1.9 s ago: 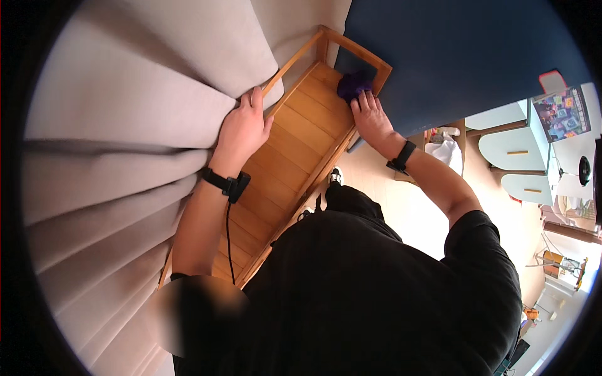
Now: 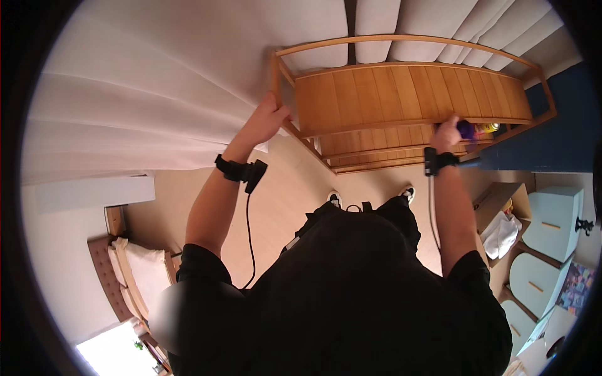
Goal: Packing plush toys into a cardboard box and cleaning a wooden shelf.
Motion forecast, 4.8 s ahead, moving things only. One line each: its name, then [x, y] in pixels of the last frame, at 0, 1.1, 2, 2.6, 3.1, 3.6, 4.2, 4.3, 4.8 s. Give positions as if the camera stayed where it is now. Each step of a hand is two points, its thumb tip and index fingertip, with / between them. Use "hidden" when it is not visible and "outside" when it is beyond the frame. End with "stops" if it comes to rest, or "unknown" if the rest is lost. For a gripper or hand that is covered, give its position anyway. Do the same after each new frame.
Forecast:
purple cloth: [465, 130] [502, 139] [408, 131] stops
yellow and red spray can: [486, 128] [486, 128] [486, 128] [496, 157] [481, 169] [441, 165] [466, 134] [485, 142] [539, 158]
left hand: [289, 106]/[281, 107] [296, 97]/[289, 101] [232, 110]/[226, 116] [247, 100]/[238, 98] [437, 207]/[437, 157] [412, 199]/[413, 163] [300, 273]/[293, 273] [299, 259]/[292, 261] [323, 198]/[315, 196]
right hand: [436, 133]/[445, 125] [498, 132]/[494, 135] [468, 140]/[485, 145] [480, 155]/[491, 154] [476, 185]/[493, 125] [423, 141]/[444, 95] [454, 120]/[456, 85] [473, 125]/[478, 92] [530, 141]/[541, 119]

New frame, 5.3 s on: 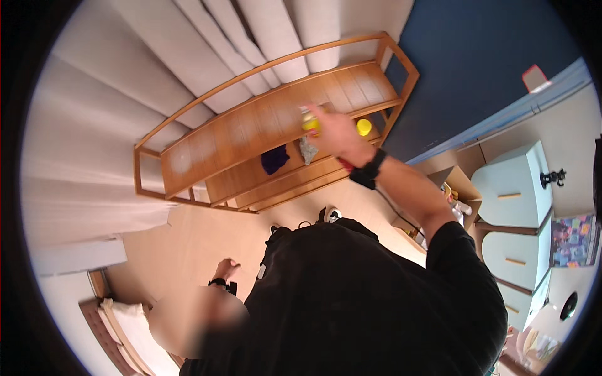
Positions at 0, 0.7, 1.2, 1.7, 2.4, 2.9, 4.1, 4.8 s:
yellow and red spray can: [325, 139] [293, 156] [364, 170] hidden hidden [310, 135] [310, 135] hidden
grey-green cloth: [309, 150] [309, 150] [309, 150] [302, 165] [291, 189] [234, 195] [275, 136] [282, 139]
left hand: [240, 264]/[234, 265] [240, 306]/[238, 311] [209, 238]/[207, 239] [294, 180]/[290, 176] [282, 195]/[286, 185] [217, 206]/[220, 191] [140, 164]/[128, 161] [148, 169]/[152, 175]
right hand: [313, 136]/[306, 106] [284, 145]/[281, 112] [359, 160]/[378, 147] [343, 144]/[349, 138] [342, 172]/[357, 154] [249, 195]/[251, 189] [262, 146]/[256, 127] [281, 153]/[275, 134]

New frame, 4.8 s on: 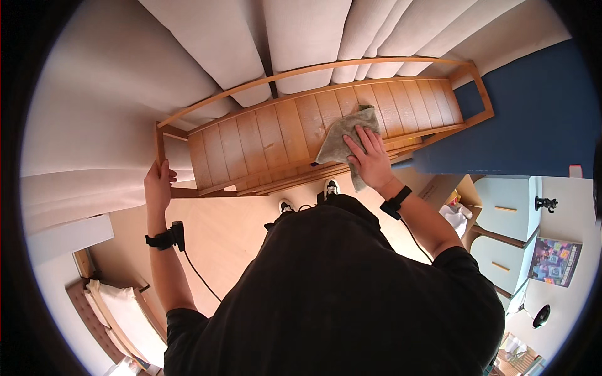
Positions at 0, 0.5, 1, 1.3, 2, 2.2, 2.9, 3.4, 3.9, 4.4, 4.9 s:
grey-green cloth: [348, 139] [338, 115] [346, 128] [396, 113] [361, 117] [425, 109] [370, 114] [381, 140] [388, 131] [395, 122] [433, 120]
left hand: [166, 159]/[170, 167] [167, 161]/[171, 166] [168, 161]/[172, 166] [169, 159]/[173, 165] [166, 162]/[170, 167] [166, 162]/[171, 165] [163, 161]/[168, 164] [161, 163]/[166, 164] [158, 165]/[162, 167] [155, 168]/[158, 171] [154, 168]/[158, 173]
right hand: [350, 156]/[348, 135] [331, 113]/[328, 89] [347, 130]/[337, 108] [383, 105]/[393, 90] [365, 115]/[358, 96] [420, 101]/[428, 88] [373, 110]/[374, 93] [390, 151]/[382, 135] unknown

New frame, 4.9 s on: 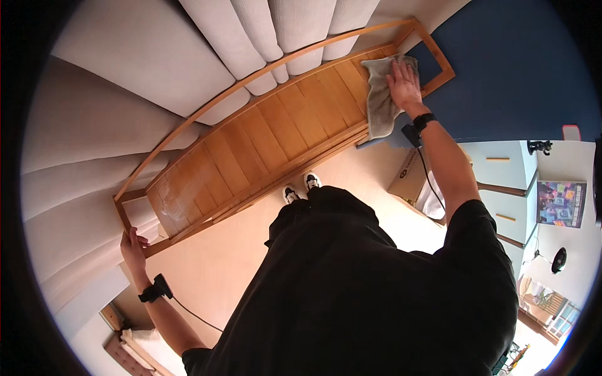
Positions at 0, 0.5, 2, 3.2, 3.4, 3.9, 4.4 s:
grey-green cloth: [388, 92] [355, 93] [280, 137] [213, 177] [185, 189] [191, 196] [194, 197]
left hand: [131, 228]/[137, 230] [128, 224]/[132, 230] [135, 221]/[136, 224] [153, 220]/[146, 225] stops
right hand: [381, 77]/[388, 60] [353, 88]/[352, 67] [280, 141]/[268, 117] [216, 202]/[192, 189] [183, 209]/[163, 202] [188, 217]/[171, 212] [210, 224]/[189, 221]

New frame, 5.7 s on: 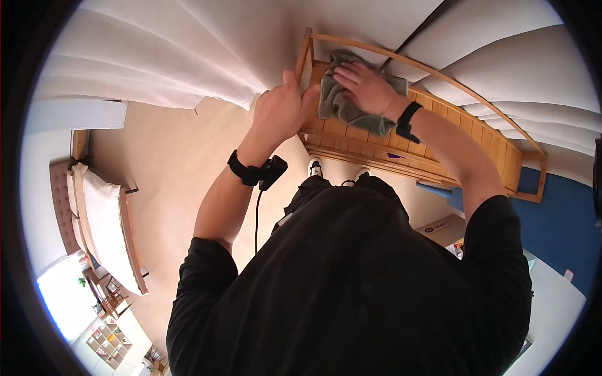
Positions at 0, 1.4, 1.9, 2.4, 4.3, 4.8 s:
grey-green cloth: [357, 94] [378, 123] [360, 116] [370, 121] [469, 141] [360, 124]
left hand: [316, 88]/[290, 90] [316, 90]/[291, 89] [318, 90]/[292, 91] [316, 90]/[290, 92] [302, 86]/[281, 85] [289, 79]/[271, 74]
right hand: [344, 95]/[331, 80] [360, 149]/[345, 127] [364, 97]/[354, 88] [365, 134]/[348, 129] [476, 145]/[480, 129] [335, 139]/[335, 112]

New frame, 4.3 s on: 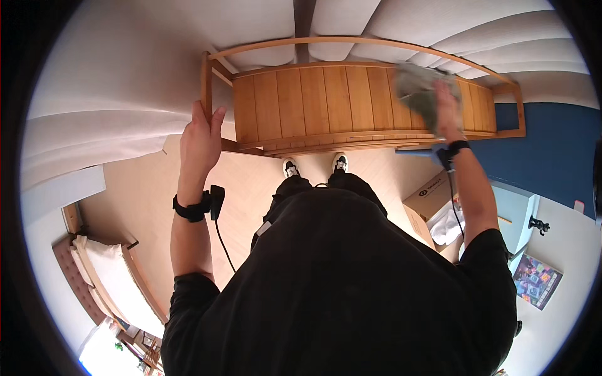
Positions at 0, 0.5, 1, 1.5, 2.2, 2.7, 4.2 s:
grey-green cloth: [426, 96] [299, 119] [459, 104] [374, 107] [466, 109] [450, 127] [462, 89]
left hand: [222, 107]/[206, 113] [211, 105]/[196, 106] [196, 108]/[182, 109] [192, 113]/[176, 109] [238, 95]/[213, 79] [453, 127]/[451, 116] [451, 94]/[451, 94]
right hand: [435, 97]/[434, 80] [278, 143]/[269, 117] [459, 97]/[469, 87] [354, 114]/[356, 90] [467, 108]/[478, 102] [446, 155]/[441, 147] [472, 136]/[473, 129]

